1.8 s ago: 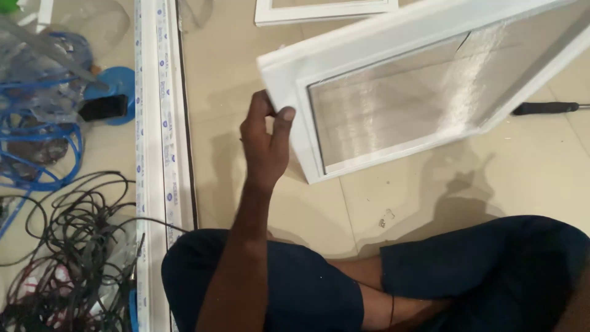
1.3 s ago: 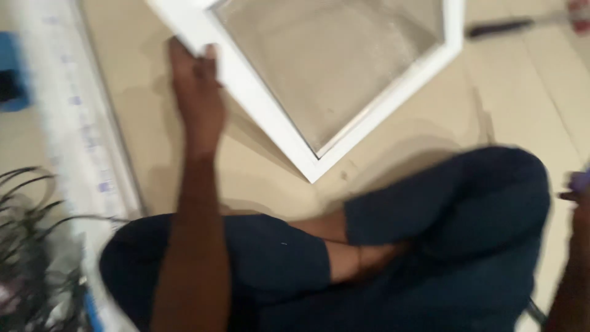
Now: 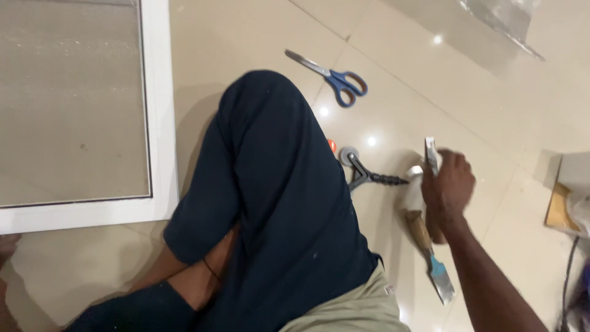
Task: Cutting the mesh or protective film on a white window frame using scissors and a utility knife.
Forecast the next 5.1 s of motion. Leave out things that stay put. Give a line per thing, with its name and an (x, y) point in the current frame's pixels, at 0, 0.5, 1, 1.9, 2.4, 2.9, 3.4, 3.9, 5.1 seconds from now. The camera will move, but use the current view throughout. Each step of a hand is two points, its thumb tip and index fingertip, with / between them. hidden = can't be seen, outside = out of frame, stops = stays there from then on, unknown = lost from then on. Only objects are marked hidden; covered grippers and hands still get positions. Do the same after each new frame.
white window frame with mesh: (60, 92) (89, 116) (106, 102) (62, 117) (64, 117) (60, 121) (78, 118) (93, 119) (84, 142)
black and orange utility knife: (432, 160) hidden hidden (32, 222) (29, 226) (52, 223) (119, 212) (178, 210) (188, 113)
left hand: (206, 196)/(187, 187) (62, 207)/(17, 211) outside outside outside outside outside outside (3, 253)/outside
right hand: (427, 164)/(439, 154) (341, 125)/(340, 115) (272, 115)/(275, 109) (39, 233)/(22, 216) (42, 233)/(11, 223) (61, 233)/(35, 218) (134, 219)/(112, 203) (187, 210)/(164, 206) (156, 234)/(142, 226)

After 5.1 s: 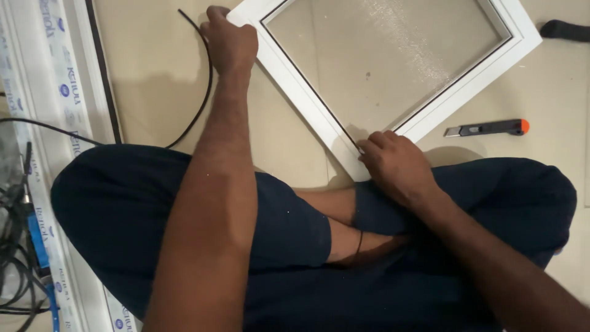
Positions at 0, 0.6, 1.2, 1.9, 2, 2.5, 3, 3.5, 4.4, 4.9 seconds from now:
white window frame with mesh: (380, 41) (370, 37) (369, 42) (364, 41) (363, 42) (364, 38) (382, 31) (525, 5) outside outside
left hand: (241, 32)/(223, 12) (239, 11)/(216, 25) (239, 22)/(216, 26) (225, 19)/(214, 30) (226, 20)/(216, 32) (228, 16)/(213, 32) (233, 23)/(207, 0) outside unknown
right hand: (363, 160)/(361, 144) (364, 154)/(366, 154) (369, 113)/(373, 109) (352, 151)/(352, 142) (351, 150)/(353, 144) (351, 148)/(353, 142) (422, 120)/(422, 106) (562, 141)/(585, 123) (566, 148)/(578, 143) unknown

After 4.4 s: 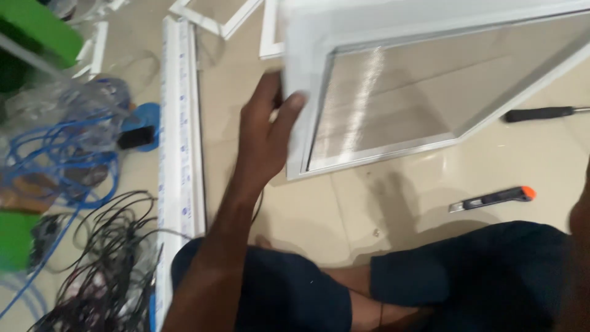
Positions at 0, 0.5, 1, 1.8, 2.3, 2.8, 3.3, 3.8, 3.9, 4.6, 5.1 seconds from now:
white window frame with mesh: (433, 92) (439, 109) (449, 142) (347, 123) (346, 155) (343, 149) (315, 146) stops
blue-handled scissors: hidden hidden hidden outside outside (494, 246) (317, 180) (319, 181) (314, 180) stops
left hand: (302, 99)/(298, 81) (288, 57)/(278, 6) (286, 189)/(293, 145) (416, 300)/(418, 278) (314, 199)/(316, 183) (224, 148)/(242, 142) (222, 151)/(237, 149) (222, 150)/(239, 147) (221, 149)/(238, 145) (219, 148)/(237, 141) (215, 147)/(232, 139)

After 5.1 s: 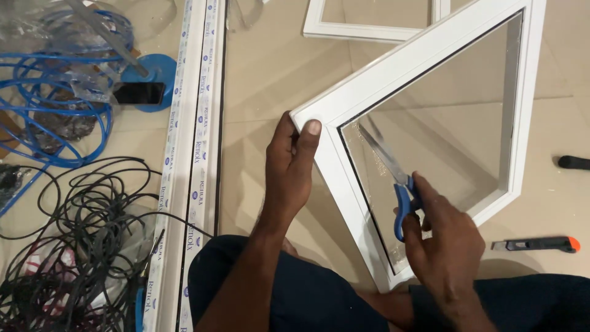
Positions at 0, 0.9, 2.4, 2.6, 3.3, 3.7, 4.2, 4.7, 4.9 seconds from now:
blue-handled scissors: (401, 179) (387, 183) (395, 181) (431, 178) (394, 184) (403, 185) (393, 181) stops
left hand: (314, 122)/(321, 117) (322, 125)/(325, 124) (324, 127)/(327, 128) (309, 127)/(313, 134) (316, 127)/(322, 134) (312, 129)/(321, 131) stops
right hand: (406, 216)/(422, 175) (387, 211)/(402, 180) (412, 208)/(411, 169) (431, 208)/(439, 172) (414, 216)/(410, 178) (402, 214)/(419, 176) (411, 216)/(407, 178) (401, 218)/(402, 180) (407, 214)/(406, 177)

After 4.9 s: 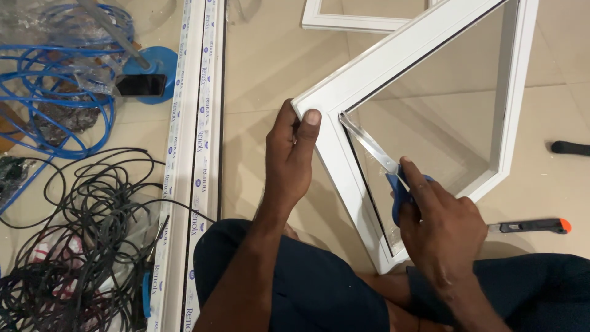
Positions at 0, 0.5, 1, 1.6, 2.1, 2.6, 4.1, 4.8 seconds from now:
blue-handled scissors: (393, 168) (394, 169) (398, 168) (397, 168) (401, 169) (389, 170) (400, 164) (413, 165)
left hand: (313, 111)/(322, 111) (316, 113)/(321, 125) (315, 114)/(320, 121) (317, 112)/(320, 120) (314, 110)/(320, 117) (312, 113)/(318, 120) (313, 115)/(320, 112) (316, 118)/(323, 116)
right hand: (405, 198)/(405, 162) (414, 205)/(407, 162) (423, 202)/(413, 162) (421, 203)/(413, 163) (420, 208)/(416, 165) (399, 201)/(402, 164) (404, 193)/(414, 158) (432, 205)/(424, 162)

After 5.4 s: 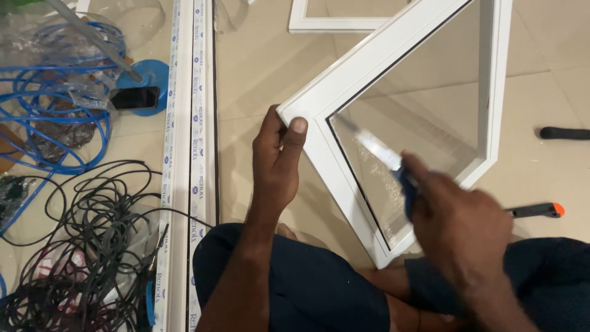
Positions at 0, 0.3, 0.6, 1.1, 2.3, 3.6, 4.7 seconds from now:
blue-handled scissors: (395, 163) (394, 164) (397, 164) (394, 171) (396, 182) (396, 170) (410, 170)
left hand: (299, 119)/(307, 114) (301, 120)/(309, 117) (302, 120)/(309, 116) (305, 122)/(311, 119) (315, 128)/(321, 120) (314, 128)/(318, 119) (316, 132)/(317, 121)
right hand: (413, 193)/(405, 162) (415, 198)/(407, 161) (417, 197)/(414, 158) (421, 203)/(410, 162) (407, 223)/(410, 171) (403, 206)/(410, 162) (430, 207)/(431, 164)

